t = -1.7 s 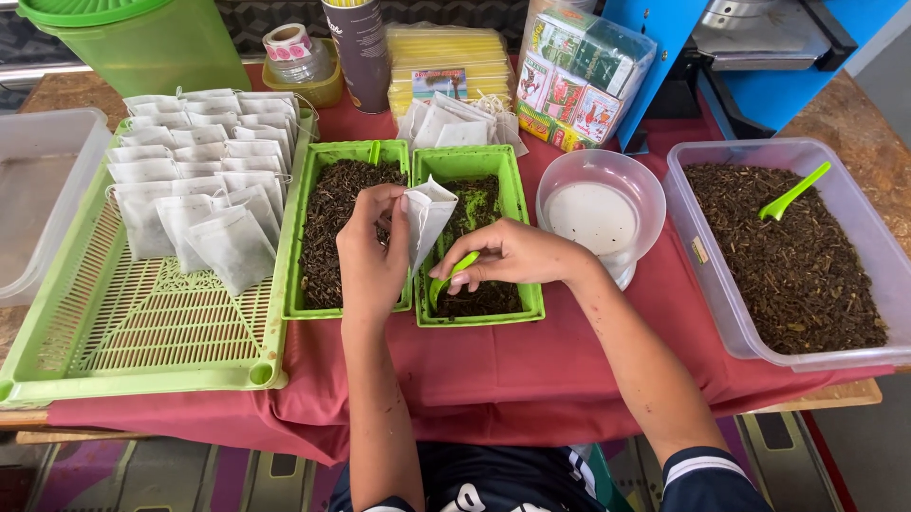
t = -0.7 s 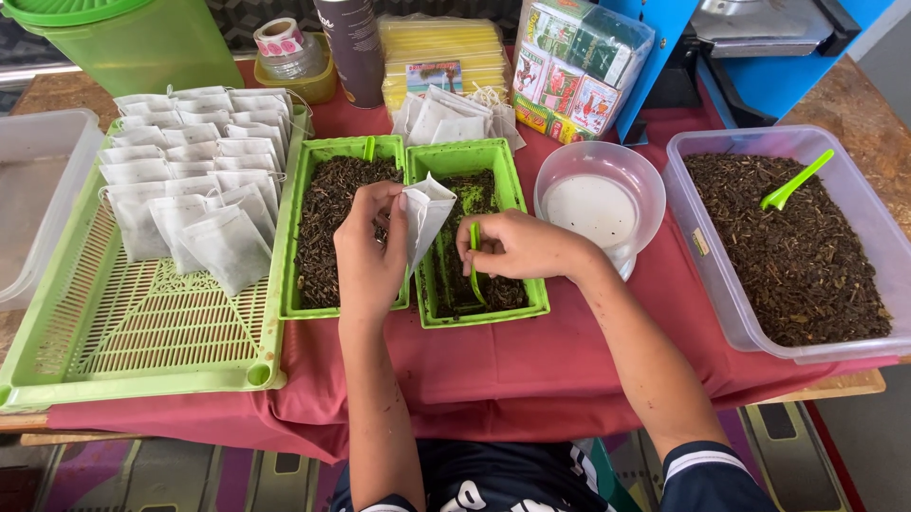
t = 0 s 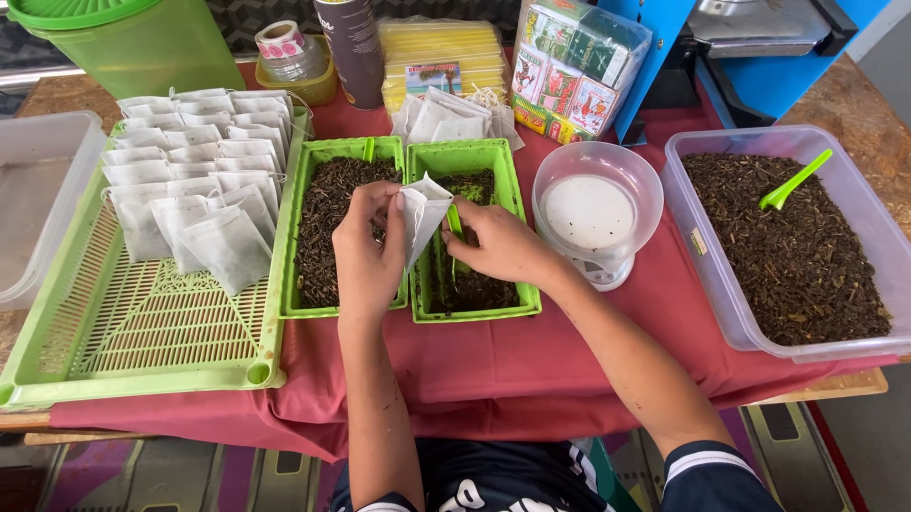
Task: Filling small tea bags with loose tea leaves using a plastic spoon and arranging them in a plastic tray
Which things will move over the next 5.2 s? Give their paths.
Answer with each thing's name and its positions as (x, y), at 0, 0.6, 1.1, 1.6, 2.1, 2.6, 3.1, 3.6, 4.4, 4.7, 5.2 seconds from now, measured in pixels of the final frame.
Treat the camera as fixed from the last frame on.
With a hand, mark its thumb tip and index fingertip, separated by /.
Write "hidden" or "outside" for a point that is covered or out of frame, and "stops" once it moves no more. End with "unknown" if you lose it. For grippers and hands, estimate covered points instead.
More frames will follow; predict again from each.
green plastic spoon: (455, 236) (460, 226) (467, 198) (459, 201) (467, 204) (459, 229) (454, 224) (462, 244) (450, 244) (471, 214) (507, 183)
right hand: (450, 233)/(450, 224) (453, 221)/(456, 217) (472, 193)/(461, 182) (467, 197)/(456, 190) (472, 200)/(459, 196) (463, 238)/(459, 228) (463, 238)/(461, 224) (454, 227)/(467, 231) (443, 220)/(448, 234) (478, 181)/(475, 191) (525, 144)/(519, 154)

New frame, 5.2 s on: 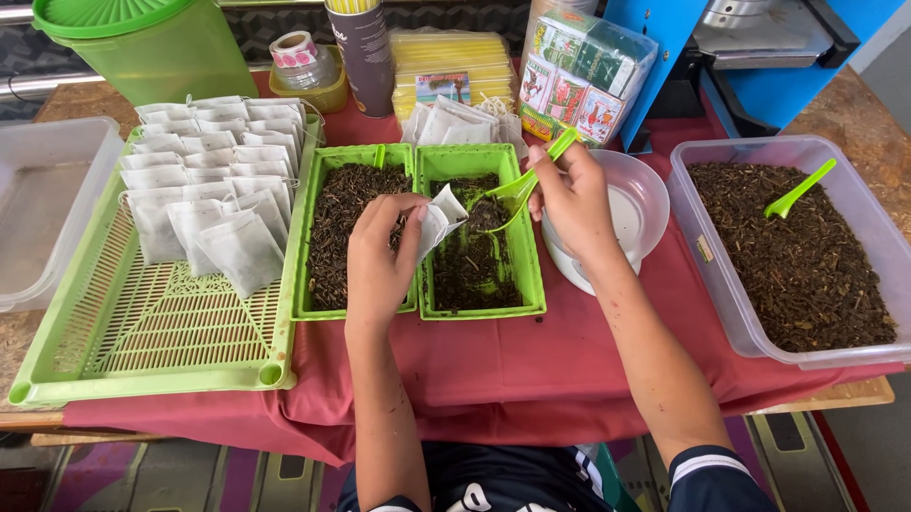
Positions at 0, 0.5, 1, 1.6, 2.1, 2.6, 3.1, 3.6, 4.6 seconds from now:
white tea bags (small bunch): (438, 222) (439, 232) (442, 232) (441, 235) (435, 233) (426, 222) (414, 220) stops
green plastic spoon: (518, 189) (504, 192) (492, 196) (476, 221) (477, 206) (497, 186) (490, 176) (488, 184) (487, 188)
left hand: (418, 210)/(429, 204) (432, 216)/(439, 206) (435, 217)/(442, 207) (435, 217)/(438, 208) (417, 213)/(418, 204) (398, 208)/(400, 197) (381, 203)/(380, 196) stops
right hand: (536, 151)/(529, 161) (528, 159)/(524, 167) (505, 179)/(504, 185) (465, 221)/(456, 215) (490, 207)/(480, 198) (526, 185)/(513, 175) (505, 172)/(494, 159) (485, 198)/(480, 176) (490, 181)/(492, 173)

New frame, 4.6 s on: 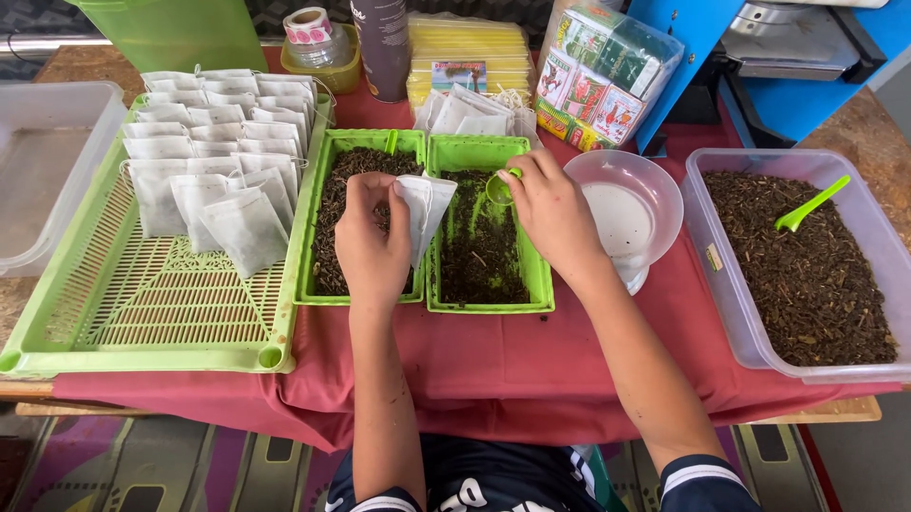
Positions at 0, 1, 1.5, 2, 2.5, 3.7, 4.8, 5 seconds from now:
green plastic spoon: (503, 183) (482, 178) (472, 165) (471, 187) (489, 213) (471, 208) (471, 248) (479, 234)
left hand: (392, 189)/(391, 184) (396, 188)/(396, 184) (398, 189)/(398, 185) (399, 189)/(399, 183) (401, 191)/(400, 185) (401, 190)/(398, 186) (409, 192)/(411, 186) (412, 193)/(414, 188)
right hand: (507, 177)/(509, 168) (492, 187)/(479, 171) (482, 183)/(472, 159) (477, 199)/(463, 179) (484, 188)/(497, 194) (477, 200)/(474, 194) (463, 209)/(458, 225) (480, 185)/(470, 208)

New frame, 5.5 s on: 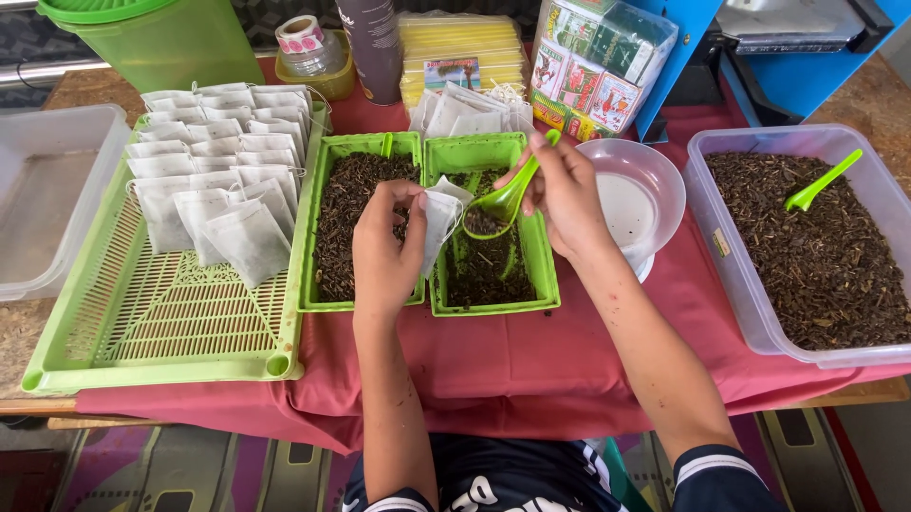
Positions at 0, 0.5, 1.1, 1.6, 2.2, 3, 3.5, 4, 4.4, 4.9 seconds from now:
green plastic spoon: (508, 192) (512, 178) (486, 196) (490, 193) (488, 192) (477, 206) (484, 197) (503, 223) (481, 232) (467, 247)
left hand: (417, 202)/(421, 196) (442, 208)/(445, 202) (431, 207)/(436, 200) (419, 203)/(422, 195) (399, 197)/(404, 187) stops
right hand: (536, 135)/(519, 158) (552, 131)/(533, 149) (502, 181)/(489, 182) (503, 202)/(491, 192) (490, 193)/(484, 185) (478, 211)/(475, 206) (482, 203)/(484, 197) (488, 200)/(496, 197) (469, 215)/(477, 219) (462, 216)/(462, 230)

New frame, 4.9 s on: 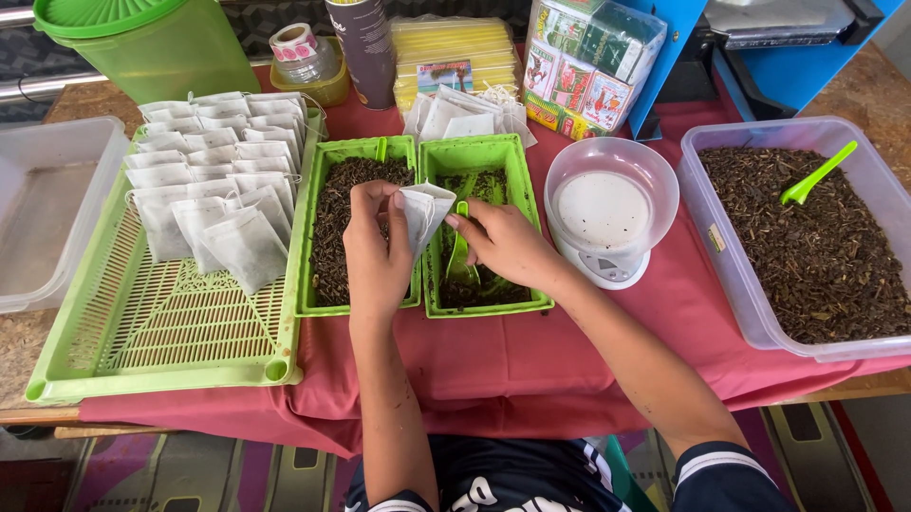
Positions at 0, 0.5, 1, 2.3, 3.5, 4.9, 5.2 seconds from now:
white tea bags (small bunch): (424, 215) (424, 215) (431, 219) (443, 232) (438, 226) (430, 218) (410, 218)
green plastic spoon: (461, 249) (465, 249) (484, 219) (494, 189) (470, 197) (501, 168) (488, 188)
left hand: (392, 203)/(396, 192) (393, 201)/(395, 192) (406, 208)/(409, 202) (437, 221)/(442, 214) (419, 210)/(424, 204) (400, 204)/(401, 196) (369, 201)/(373, 191)
right hand: (455, 219)/(456, 233) (469, 204)/(465, 223) (498, 169)/(488, 187) (523, 154)/(512, 173) (473, 201)/(470, 191) (519, 176)/(527, 171) (506, 173)/(509, 164)

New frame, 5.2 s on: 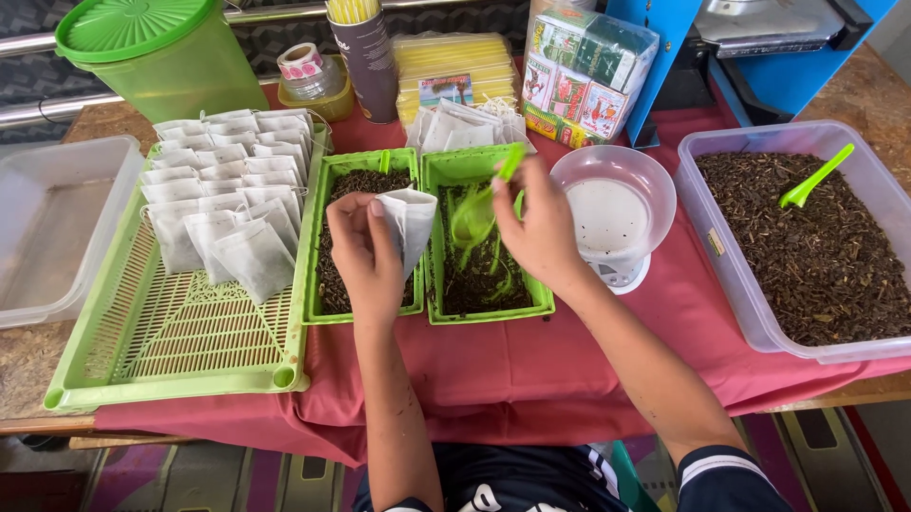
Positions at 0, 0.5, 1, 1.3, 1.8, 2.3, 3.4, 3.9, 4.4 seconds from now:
white tea bags (small bunch): (408, 226) (410, 238) (426, 233) (443, 201) (444, 183) (453, 179) (468, 180) (483, 177) (486, 181)
green plastic spoon: (485, 196) (486, 263) stops
left hand: (369, 211)/(372, 201) (376, 206)/(384, 201) (375, 207)/(398, 200) (450, 219)/(429, 199) (438, 214)/(419, 194) (446, 221)/(439, 210) (461, 227)/(455, 221) (475, 224)/(469, 216) (477, 227)/(472, 221)
right hand: (500, 181)/(503, 172) (454, 230)/(432, 197) (455, 225)/(452, 219) (472, 198)/(476, 194) (457, 217)/(455, 201) (463, 211)/(462, 195) (643, 328)/(645, 292) (638, 325)/(636, 288) (613, 302)/(613, 283)

